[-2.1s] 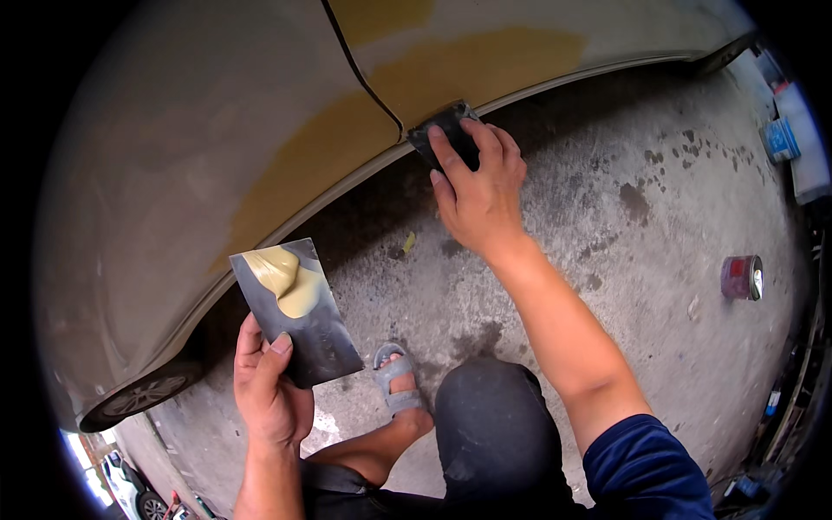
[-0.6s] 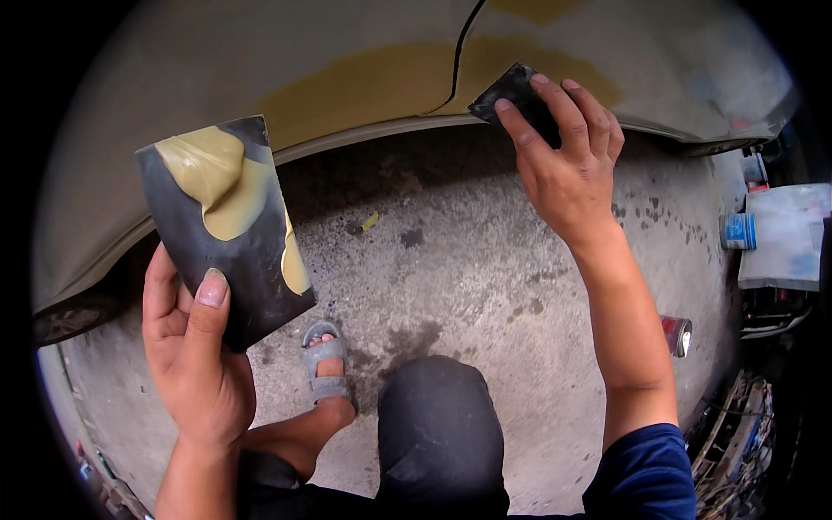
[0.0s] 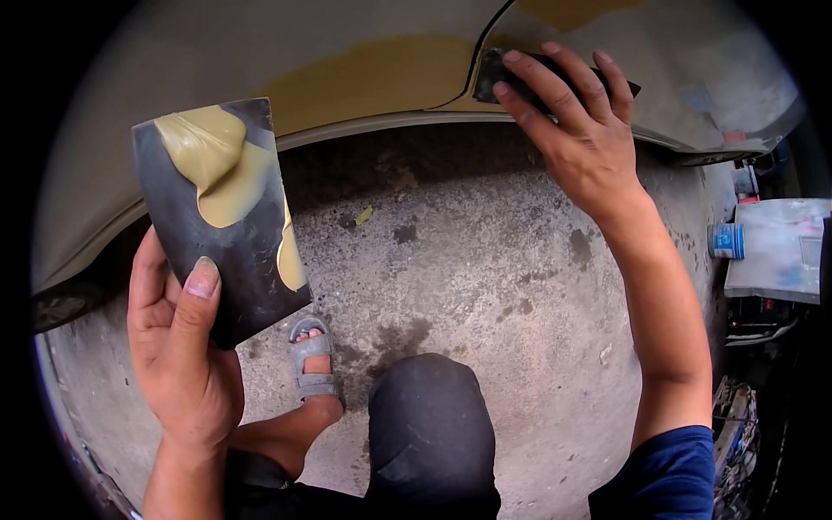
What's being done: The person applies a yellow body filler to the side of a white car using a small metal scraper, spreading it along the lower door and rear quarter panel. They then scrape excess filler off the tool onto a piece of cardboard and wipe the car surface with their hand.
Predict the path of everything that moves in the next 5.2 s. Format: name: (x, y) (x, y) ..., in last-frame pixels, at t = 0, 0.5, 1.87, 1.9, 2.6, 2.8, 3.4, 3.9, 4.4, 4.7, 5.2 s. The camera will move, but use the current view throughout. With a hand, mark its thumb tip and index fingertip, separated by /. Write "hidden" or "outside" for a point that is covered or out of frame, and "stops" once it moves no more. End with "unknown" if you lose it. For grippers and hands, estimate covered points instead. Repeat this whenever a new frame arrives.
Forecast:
wide metal palette blade with yellow filler: (225, 217) (224, 216) (244, 224) (252, 225) (260, 225) (251, 224) (290, 228) (269, 207) (261, 213) (262, 214) (278, 217)
small dark metal scraper: (539, 83) (535, 80) (519, 134) (510, 152) (521, 76) (508, 95) (438, 231) (524, 131) (508, 96) (498, 115) (480, 160)
right hand: (531, 113)/(505, 92) (532, 112)/(501, 89) (510, 180)/(507, 137) (495, 200)/(499, 151) (492, 109)/(515, 63) (480, 126)/(497, 82) (439, 307)/(428, 232) (523, 173)/(530, 127) (516, 134)/(517, 91) (507, 153)/(505, 111) (487, 195)/(486, 156)

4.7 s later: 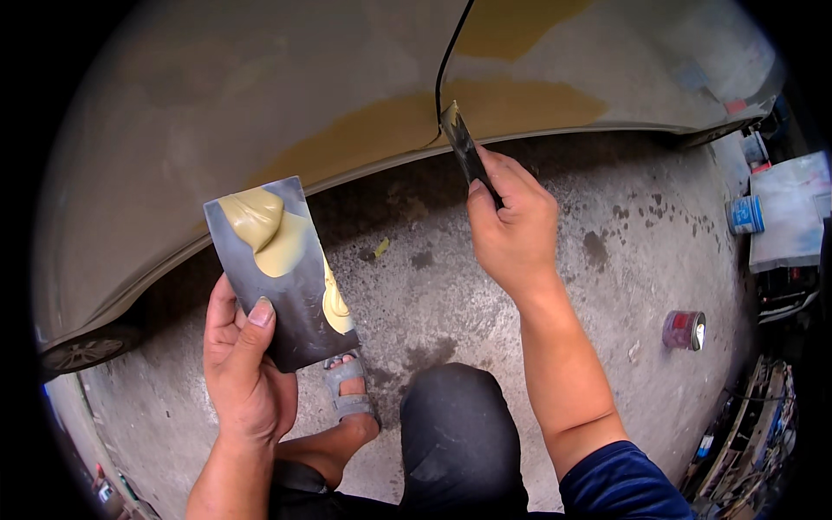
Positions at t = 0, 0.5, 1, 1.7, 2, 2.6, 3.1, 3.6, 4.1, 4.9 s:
wide metal palette blade with yellow filler: (281, 273) (294, 273) (310, 272) (301, 282) (291, 284) hidden hidden hidden (320, 280) (437, 329)
small dark metal scraper: (469, 153) (464, 195) (416, 302) (491, 111) (476, 135) (522, 129) (473, 155) (487, 118) (434, 277) (468, 348)
left hand: (261, 306)/(252, 256) (273, 305)/(267, 258) (290, 308)/(278, 250) (285, 315)/(273, 260) (274, 318)/(264, 266) unknown
right hand: (483, 187)/(475, 148) (475, 225)/(468, 190) (428, 338)/(420, 291) (470, 155)/(482, 102) (463, 174)/(465, 129) (500, 165)/(521, 114) (460, 191)/(466, 147) (475, 165)/(483, 112) (441, 349)/(429, 279) (489, 343)/(485, 290)

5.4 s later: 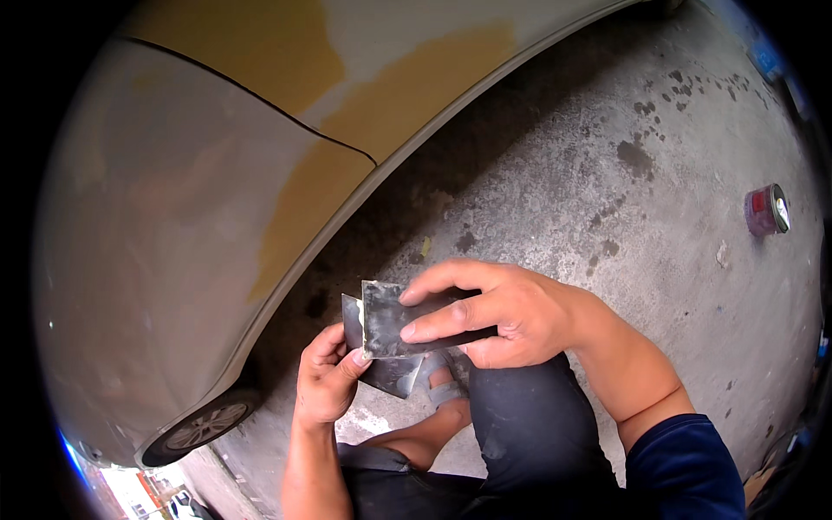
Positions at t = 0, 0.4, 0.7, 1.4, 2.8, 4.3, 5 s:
wide metal palette blade with yellow filler: (382, 354) (368, 295) (359, 292) (321, 339) (339, 321) stops
small dark metal scraper: (413, 318) (470, 244) (421, 278) (454, 182) (411, 80) (446, 66) (467, 52)
left hand: (367, 354)/(368, 322) (364, 322)/(349, 281) (359, 326)/(341, 286) (318, 362)/(297, 329) (333, 345)/(319, 313) stops
right hand: (474, 339)/(417, 336) (474, 289)/(467, 242) (436, 324)/(420, 291) (453, 210)/(461, 177) (417, 123)/(401, 80) (446, 107)/(437, 62) (462, 89)/(458, 46)

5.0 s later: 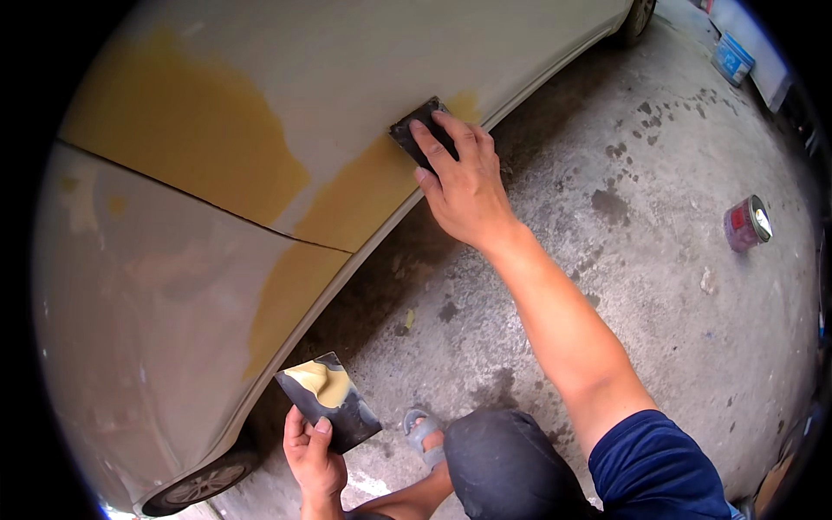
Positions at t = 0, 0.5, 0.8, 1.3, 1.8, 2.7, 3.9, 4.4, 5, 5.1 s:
wide metal palette blade with yellow filler: (329, 402) (330, 401) (329, 399) (328, 400) (329, 400) (333, 396) (311, 384) stops
small dark metal scraper: (428, 135) (436, 153) (422, 184) (393, 181) (420, 134) (446, 182) (455, 112) (457, 147) (435, 140) (423, 136)
right hand: (426, 174)/(418, 131) (441, 188)/(430, 148) (423, 215)/(410, 179) (397, 218)/(381, 178) (423, 173)/(411, 131) (449, 216)/(439, 179) (453, 149)/(446, 107) (460, 181)/(451, 143) (439, 180)/(430, 136) (424, 177)/(415, 132)

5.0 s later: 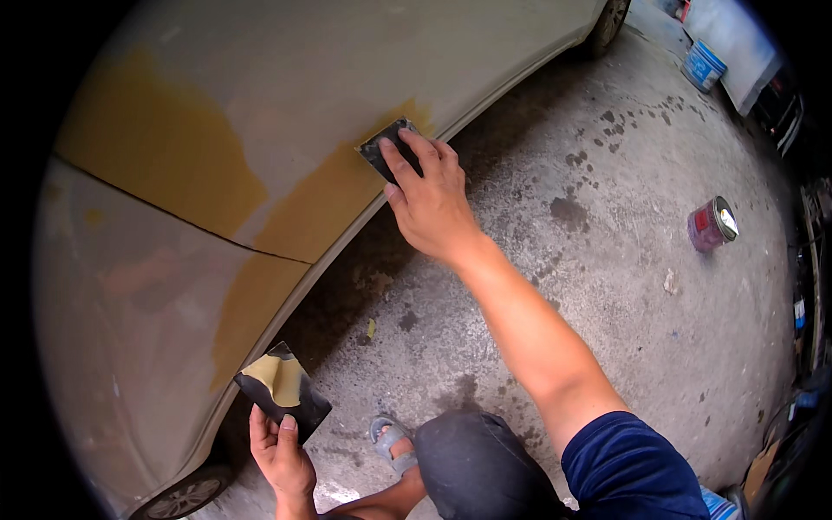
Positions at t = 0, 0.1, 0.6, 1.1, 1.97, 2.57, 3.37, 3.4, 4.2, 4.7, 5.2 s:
small dark metal scraper: (394, 152) (382, 149) (416, 129) (428, 127) (426, 186) (401, 179) (402, 146) (401, 138) (415, 142) (432, 116) (343, 358)
left hand: (287, 419)/(266, 389) (288, 420)/(266, 388) (290, 422)/(266, 387) (287, 420)/(265, 386) (292, 423)/(268, 384) (269, 424)/(244, 385) unknown
right hand: (397, 191)/(389, 149) (383, 188)/(375, 145) (413, 165)/(408, 126) (426, 158)/(421, 119) (421, 223)/(414, 184) (398, 220)/(393, 176) (400, 184)/(392, 142) (400, 173)/(392, 131) (412, 173)/(404, 136) (433, 148)/(427, 109) (367, 403)/(333, 364)

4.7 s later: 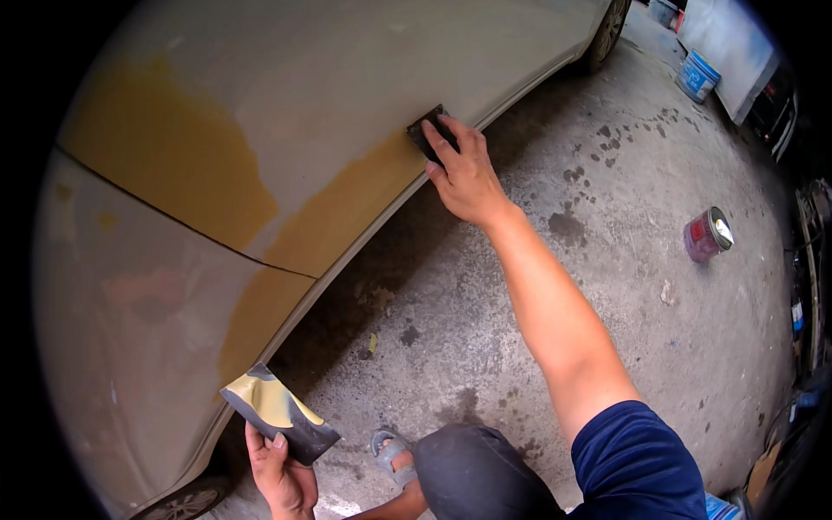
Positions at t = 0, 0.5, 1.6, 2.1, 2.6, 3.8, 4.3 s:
wide metal palette blade with yellow filler: hidden (297, 407) (280, 411) (267, 414) (276, 413) (331, 421) (312, 425)
small dark metal scraper: (434, 135) (351, 371) (370, 229) (372, 289) (366, 242) (401, 378) (377, 430)
right hand: (435, 166)/(429, 129) (375, 415)/(341, 378) (359, 260)/(371, 219) (380, 322)/(375, 287) (353, 265)/(369, 230) (412, 373)/(390, 352) (381, 426)/(370, 384)

